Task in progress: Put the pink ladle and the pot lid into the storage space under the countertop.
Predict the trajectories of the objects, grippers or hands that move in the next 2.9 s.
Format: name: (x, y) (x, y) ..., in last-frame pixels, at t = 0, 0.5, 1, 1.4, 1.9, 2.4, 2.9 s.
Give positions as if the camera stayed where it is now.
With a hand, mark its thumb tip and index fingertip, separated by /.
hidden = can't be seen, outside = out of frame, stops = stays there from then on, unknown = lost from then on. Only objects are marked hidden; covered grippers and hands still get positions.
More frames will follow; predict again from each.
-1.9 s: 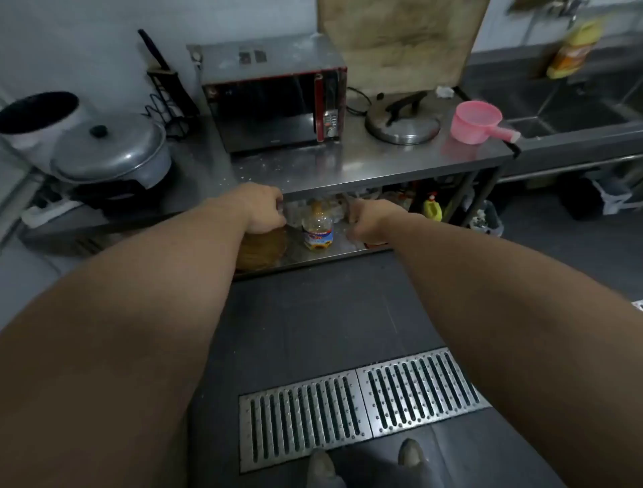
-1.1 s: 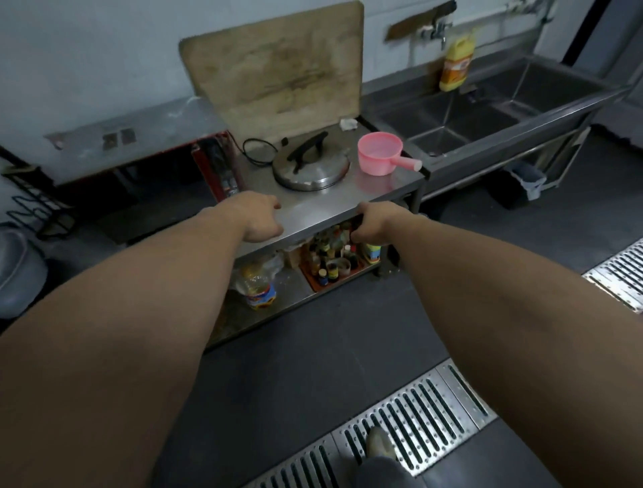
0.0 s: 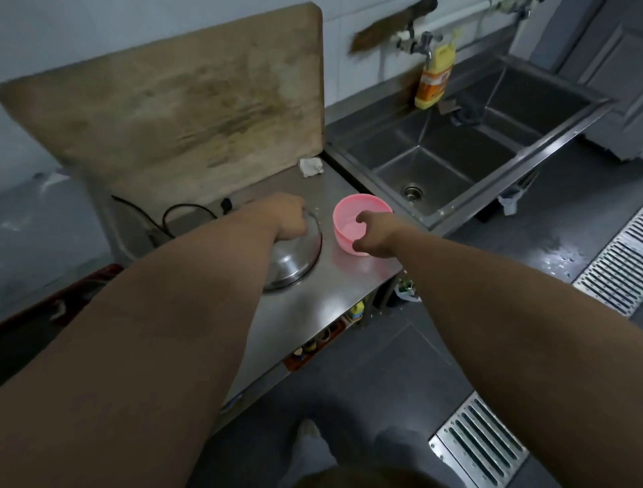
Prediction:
pink plastic ladle: (356, 219) (356, 219) (363, 224) (363, 219) (360, 218) (364, 224) (372, 272)
left hand: (302, 225)/(301, 207) (336, 210)/(331, 199) (329, 234)/(320, 235) (321, 230)/(312, 230) (292, 250)/(287, 244) (295, 248)/(291, 240) (300, 290)/(302, 275)
right hand: (353, 245)/(360, 215) (387, 224)/(386, 208) (398, 240)/(394, 210) (398, 246)/(388, 213) (377, 245)/(376, 236) (380, 253)/(383, 246) (386, 312)/(390, 302)

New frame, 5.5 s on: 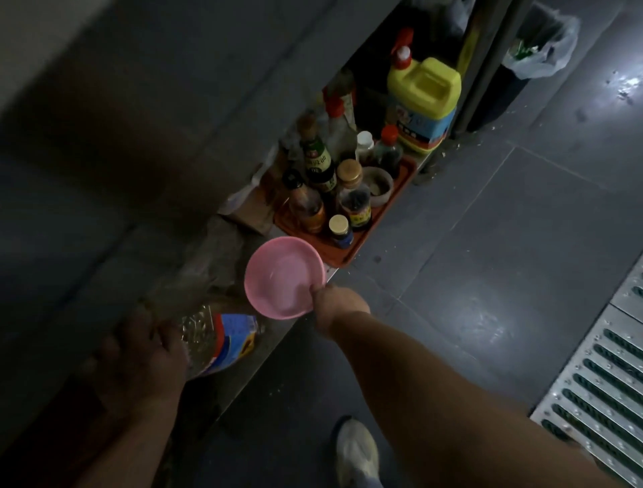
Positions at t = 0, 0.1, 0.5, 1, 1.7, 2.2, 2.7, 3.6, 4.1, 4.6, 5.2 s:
pink plastic ladle: (285, 278) (283, 281) (274, 269) (283, 286) stops
right hand: (319, 305)/(317, 287) (317, 307)/(313, 288) (308, 298)/(302, 262) (544, 260)/(512, 176) unknown

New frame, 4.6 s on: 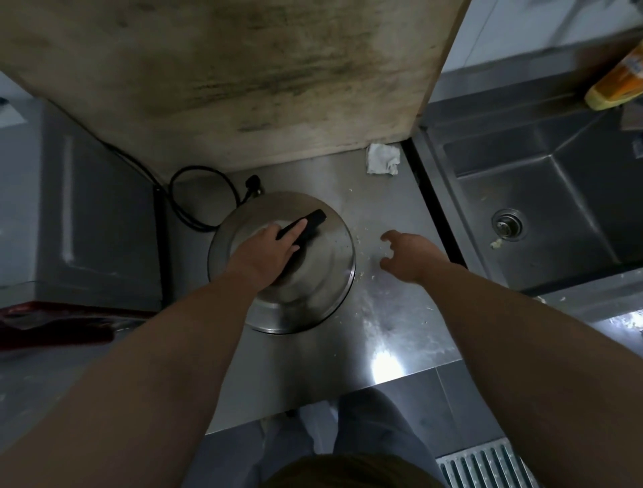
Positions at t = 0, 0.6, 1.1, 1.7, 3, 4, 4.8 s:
steel pot lid with black handle: (282, 262) (261, 264) (258, 295) (155, 448) outside outside (108, 387)
left hand: (295, 245)/(300, 219) (268, 249)/(275, 215) (258, 284)/(260, 245) (152, 443)/(163, 396) outside outside (100, 381)/(104, 362)
right hand: (381, 259)/(383, 234) (367, 258)/(367, 231) (354, 279)/(354, 246) (263, 437)/(276, 384) outside outside (157, 415)/(155, 392)

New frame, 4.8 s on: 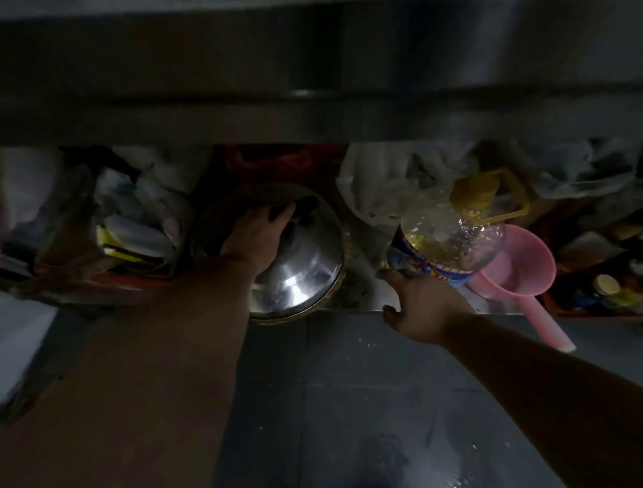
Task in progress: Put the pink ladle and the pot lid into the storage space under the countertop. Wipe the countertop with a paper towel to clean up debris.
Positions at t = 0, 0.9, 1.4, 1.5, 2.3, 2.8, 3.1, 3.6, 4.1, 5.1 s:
steel pot lid with black handle: (271, 252) (294, 271) (294, 271) (294, 271) (294, 271) (294, 271) hidden hidden hidden hidden
left hand: (276, 227)/(289, 200) (244, 315)/(250, 273) unknown
right hand: (382, 307)/(378, 266) (375, 325)/(377, 261) unknown

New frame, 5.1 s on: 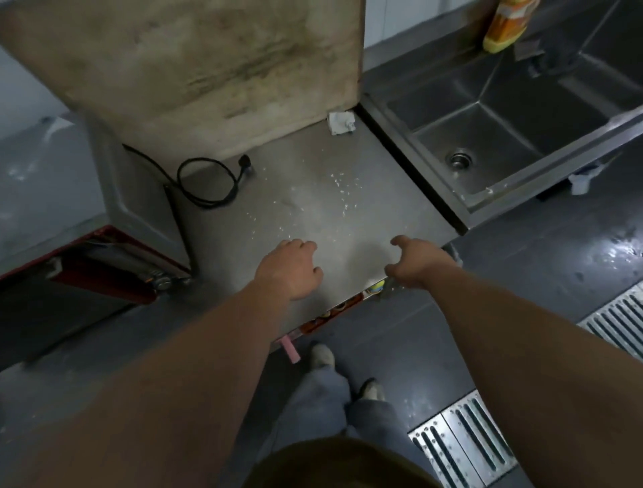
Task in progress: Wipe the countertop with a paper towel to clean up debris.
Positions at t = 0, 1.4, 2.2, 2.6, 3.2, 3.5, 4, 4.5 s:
crumpled white paper towel: (342, 123) (333, 118) (338, 173) (333, 121) (314, 174) (302, 151) (268, 167) (314, 162)
left hand: (316, 265)/(312, 243) (327, 248)/(316, 228) (324, 244)/(314, 229) (324, 247)/(315, 232) (324, 247)/(315, 231) (324, 242)/(313, 225) (327, 240)/(312, 222) (260, 233)/(236, 222)
right hand: (388, 266)/(393, 238) (330, 125)/(339, 111) (345, 183)/(338, 174) (341, 123)/(343, 128) (324, 184)/(317, 181) (307, 150)/(308, 152) (278, 174)/(270, 168) (315, 159)/(312, 161)

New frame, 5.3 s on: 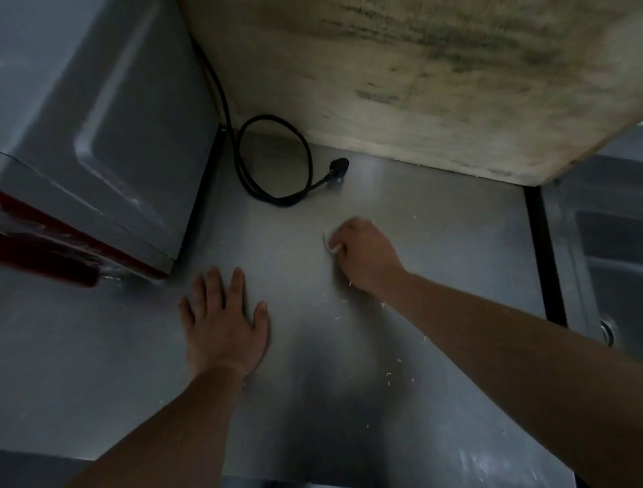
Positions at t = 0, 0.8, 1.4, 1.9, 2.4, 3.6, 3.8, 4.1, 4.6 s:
crumpled white paper towel: (331, 242) (364, 186) (410, 181) (326, 307) (214, 201) (294, 328) (306, 274) (307, 213) (334, 234)
left hand: (260, 300)/(234, 268) (257, 302)/(234, 270) (256, 302)/(233, 274) (257, 299)/(235, 271) (251, 295)/(228, 267) (211, 324)/(181, 289) stops
right hand: (347, 253)/(332, 252) (359, 200)/(376, 178) (420, 195)/(418, 184) (343, 315)/(332, 298) (226, 209)/(225, 200) (306, 335)/(286, 321) (323, 279)/(314, 262) (321, 223)/(316, 207) (345, 247)/(340, 233)

